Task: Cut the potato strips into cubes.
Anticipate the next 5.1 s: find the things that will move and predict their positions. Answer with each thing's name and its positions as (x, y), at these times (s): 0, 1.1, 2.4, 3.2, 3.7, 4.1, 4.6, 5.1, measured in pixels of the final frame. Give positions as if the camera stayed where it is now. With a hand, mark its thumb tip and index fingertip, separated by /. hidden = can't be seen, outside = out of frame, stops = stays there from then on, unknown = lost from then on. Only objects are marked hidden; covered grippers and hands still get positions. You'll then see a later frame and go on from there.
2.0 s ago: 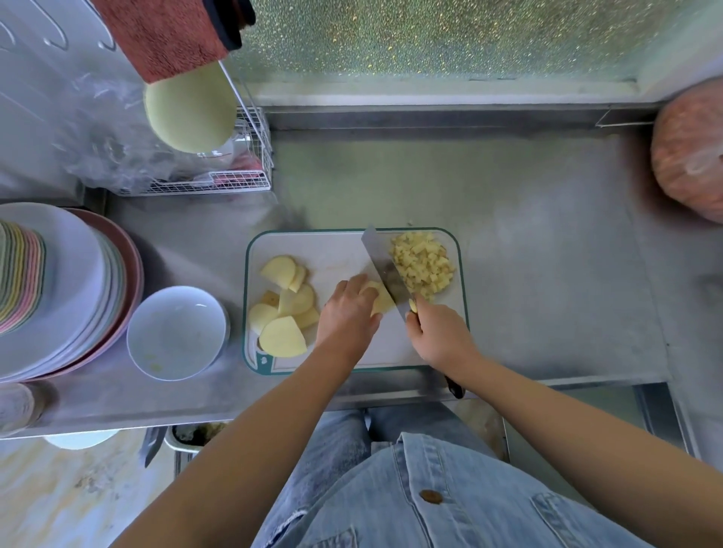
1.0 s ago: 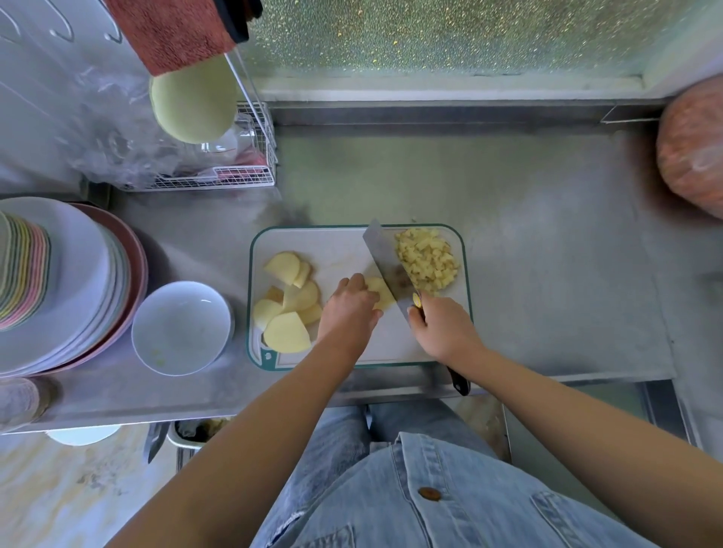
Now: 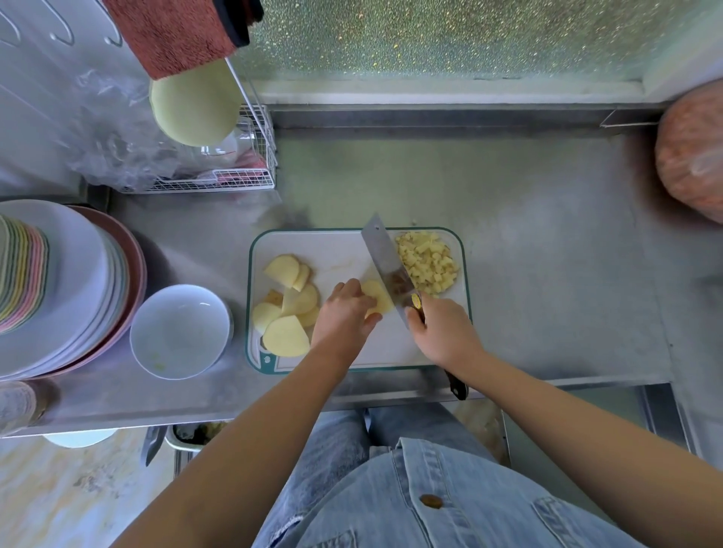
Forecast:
steel cleaver with black handle: (395, 276) (388, 284) (384, 294) (385, 293) (372, 291) (378, 286) (375, 299) (365, 294)
left hand: (378, 312)/(372, 299) (371, 328)/(368, 313) (365, 334)/(365, 324) (361, 302)/(353, 304) (360, 300)/(360, 311) (362, 305)/(361, 311) (358, 310)/(363, 315) (355, 309)/(361, 316)
right hand: (408, 304)/(419, 317) (406, 310)/(414, 319) (405, 319)/(413, 328) (403, 320)/(416, 333) (393, 316)/(398, 323) (391, 310)/(406, 325) (392, 325)/(403, 335) (384, 320)/(390, 328)

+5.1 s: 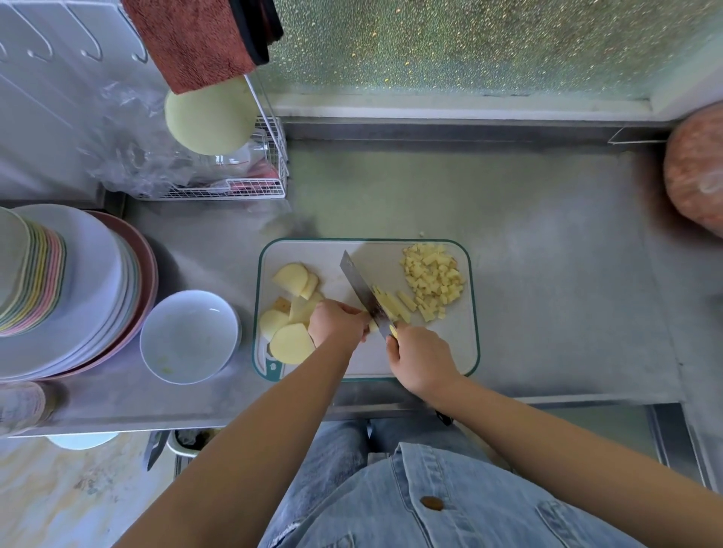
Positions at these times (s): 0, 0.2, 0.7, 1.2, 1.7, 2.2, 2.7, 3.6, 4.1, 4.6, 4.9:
steel cleaver with black handle: (372, 304) (374, 298) (449, 273) (448, 282) (445, 286) (462, 284) (444, 285) (429, 288) (421, 294) (413, 297) (409, 293)
bunch of potato slices and strips: (391, 306) (391, 306) (419, 312) (435, 307) (418, 315) (404, 308) (393, 313) (380, 310) (377, 309) (382, 310) (376, 314)
left hand: (361, 319)/(367, 326) (364, 317)/(369, 325) (374, 332)/(397, 287) (377, 324)/(409, 287) (390, 323)/(400, 294) (392, 311)/(380, 280) (378, 333)/(382, 301) (372, 324)/(358, 299) (354, 323)/(374, 279) (381, 327)/(373, 288) (386, 328)/(372, 284)
right hand: (390, 330)/(395, 338) (389, 323)/(402, 338) (452, 300)/(471, 323) (455, 308)/(468, 328) (454, 310)/(474, 331) (468, 309)/(489, 331) (453, 312)/(472, 329) (437, 316)/(457, 334) (432, 321)/(452, 338) (424, 323)/(438, 340) (423, 315)/(438, 331)

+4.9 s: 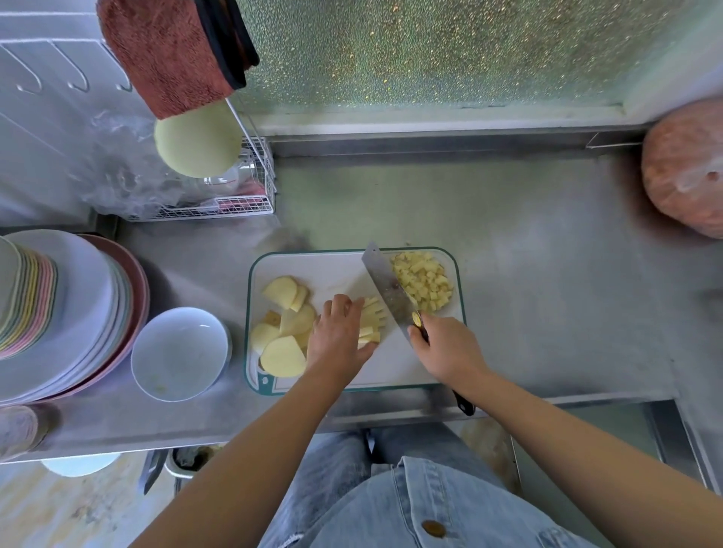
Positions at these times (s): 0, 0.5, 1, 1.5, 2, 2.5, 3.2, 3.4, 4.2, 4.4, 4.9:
steel cleaver with black handle: (396, 301) (388, 306) (382, 305) (380, 300) (375, 305) (379, 298) (372, 309) (371, 304) (364, 311) (363, 309) (369, 303)
left hand: (377, 336)/(361, 294) (370, 343)/(361, 311) (367, 355)/(361, 324) (374, 335)/(358, 294) (368, 341)/(355, 307) (373, 334)/(353, 305) (369, 340)/(354, 312) (369, 335)/(356, 310) (360, 355)/(352, 333) (360, 352)/(353, 330) (361, 335)/(347, 313)
right hand: (411, 322)/(427, 337) (402, 326)/(412, 338) (395, 332)/(400, 340) (396, 325)/(406, 337) (389, 331)/(395, 341) (393, 325)/(402, 339) (385, 336)/(390, 343) (383, 332)/(391, 340) (378, 338)/(383, 341) (375, 336)/(382, 339) (381, 328)/(393, 341)

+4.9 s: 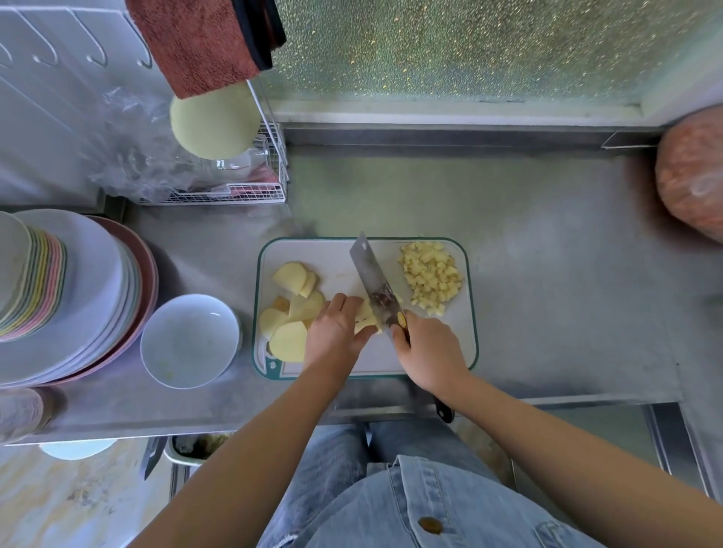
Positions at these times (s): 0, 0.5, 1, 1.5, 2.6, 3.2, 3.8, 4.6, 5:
steel cleaver with black handle: (382, 296) (371, 306) (377, 300) (370, 308) (363, 310) (368, 302) (357, 309) (370, 335) (408, 307)
left hand: (371, 328)/(358, 306) (364, 337)/(358, 320) (359, 334)/(350, 316) (357, 334)/(351, 329) (350, 335)/(349, 326) (348, 333)/(347, 321) (347, 334)/(345, 332) (323, 348)/(322, 326) (324, 350)/(325, 328)
right hand: (393, 322)/(405, 335) (388, 331)/(392, 338) (392, 328)/(403, 341) (387, 335)/(392, 341) (382, 338)/(386, 342) (385, 330)/(395, 341) (374, 336)/(380, 341) (387, 358)/(410, 371) (422, 330)/(442, 345)

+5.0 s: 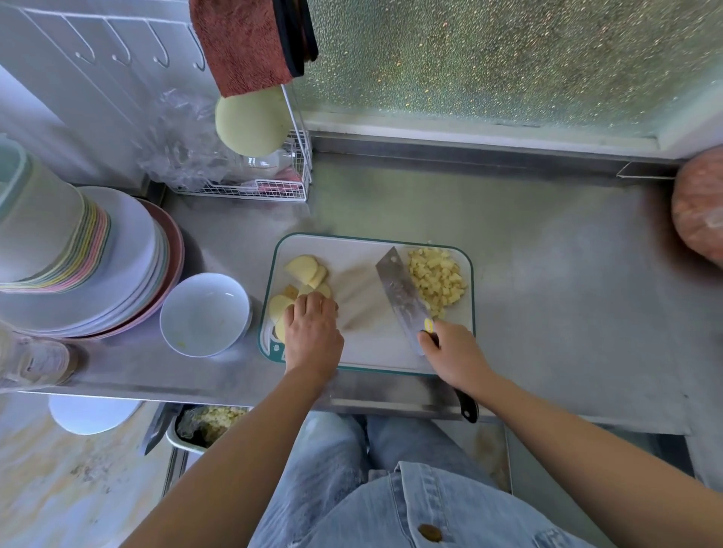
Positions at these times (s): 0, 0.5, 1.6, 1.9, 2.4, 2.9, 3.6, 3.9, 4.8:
steel cleaver with black handle: (409, 306) (416, 298) (380, 314) (378, 314) (376, 313) (376, 309) (381, 318) (378, 319) (331, 307)
small bunch of potato strips: hidden hidden (376, 308) (373, 309) (371, 308) (370, 305) (376, 312) (372, 313) (339, 309)
left hand: (326, 340)/(329, 319) (329, 327)/(331, 311) (349, 295)/(361, 297) (349, 288)/(351, 295) (351, 286)/(348, 291) (347, 284)/(345, 286) (355, 288)/(360, 294) (347, 292)/(348, 299) (307, 296)/(324, 310)
right hand: (422, 330)/(439, 344) (429, 322)/(446, 337) (410, 311)/(394, 291) (408, 315)/(395, 294) (393, 308)/(391, 295) (400, 290)/(390, 283) (386, 283)/(373, 269) (394, 285)/(391, 271) (333, 306)/(338, 302)

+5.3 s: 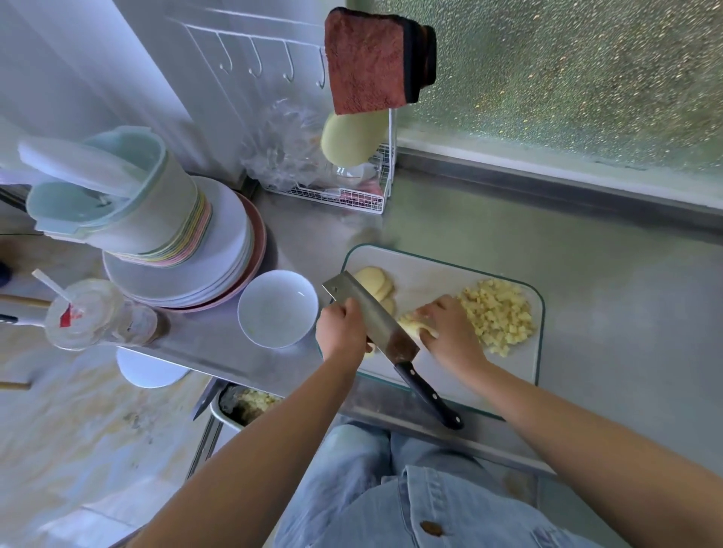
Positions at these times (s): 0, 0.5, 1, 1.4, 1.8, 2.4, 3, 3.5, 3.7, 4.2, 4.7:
steel cleaver with black handle: (380, 325) (418, 306) (465, 308) (475, 322) (472, 320) (465, 318) (466, 323) (458, 317) (454, 317) (458, 313) (451, 318)
small bunch of potato strips: (415, 325) (417, 330) (428, 333) (427, 327) (438, 333) stops
left hand: (347, 305)/(356, 325) (382, 284)/(399, 303) (416, 330)/(433, 315) (429, 325)/(425, 310) (433, 321)/(431, 318) (440, 336)/(434, 313) (436, 339)/(430, 320) (430, 343)/(427, 332) (433, 338)/(430, 330) (429, 354)/(426, 332) (426, 351)/(425, 337)
right hand: (426, 331)/(418, 317) (434, 350)/(440, 313) (478, 348)/(487, 368) (485, 359)/(495, 376) (484, 357)/(493, 373) (480, 359)/(488, 369) (479, 361)/(486, 369) (472, 351)/(474, 354) (464, 352)/(467, 356) (472, 349)/(478, 359) (458, 353)/(461, 359)

